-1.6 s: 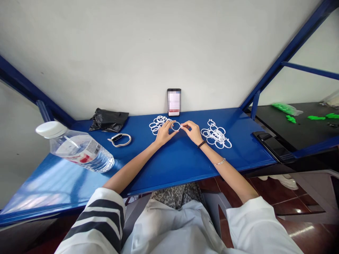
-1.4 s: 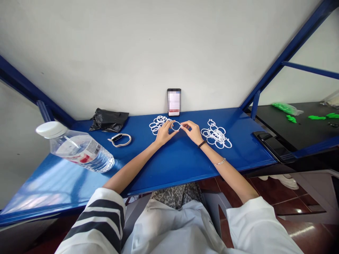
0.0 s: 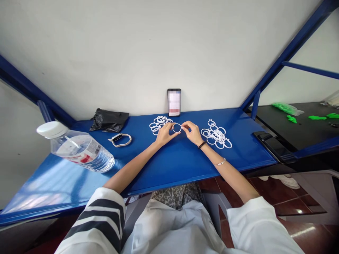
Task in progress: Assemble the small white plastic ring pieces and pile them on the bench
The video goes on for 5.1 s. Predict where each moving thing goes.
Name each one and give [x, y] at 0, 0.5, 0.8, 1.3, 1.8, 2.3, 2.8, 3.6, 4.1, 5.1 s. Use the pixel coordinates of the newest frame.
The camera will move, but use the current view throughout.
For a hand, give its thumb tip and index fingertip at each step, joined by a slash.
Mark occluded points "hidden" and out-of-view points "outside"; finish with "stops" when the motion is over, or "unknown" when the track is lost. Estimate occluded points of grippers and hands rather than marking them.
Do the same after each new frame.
left hand: [180, 132]/[176, 125] [178, 130]/[175, 123] [178, 130]/[175, 123] [179, 131]/[176, 124] [180, 132]/[176, 126] [178, 130]/[175, 122] [177, 130]/[175, 122] [179, 133]/[178, 123] [178, 132]/[180, 131] [177, 130]/[177, 131]

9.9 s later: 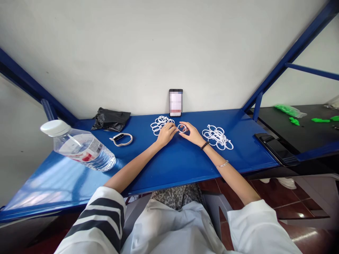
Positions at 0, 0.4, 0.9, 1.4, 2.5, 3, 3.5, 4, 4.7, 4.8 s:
left hand: [178, 129]/[177, 130] [178, 130]/[177, 131] [181, 133]/[179, 130] [181, 133]/[181, 124] stops
right hand: [180, 133]/[178, 123] [180, 132]/[178, 124] [179, 133]/[179, 124] [179, 132]/[178, 123] [182, 129]/[182, 125] stops

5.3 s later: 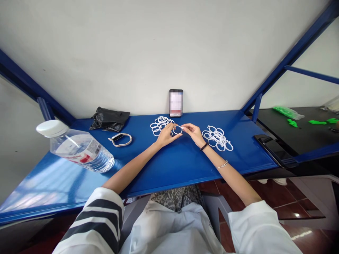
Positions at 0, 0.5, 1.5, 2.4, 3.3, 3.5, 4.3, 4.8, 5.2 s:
left hand: [181, 134]/[179, 127] [179, 130]/[178, 131] [177, 127]/[174, 133] [177, 127]/[174, 133] [180, 132]/[178, 126] stops

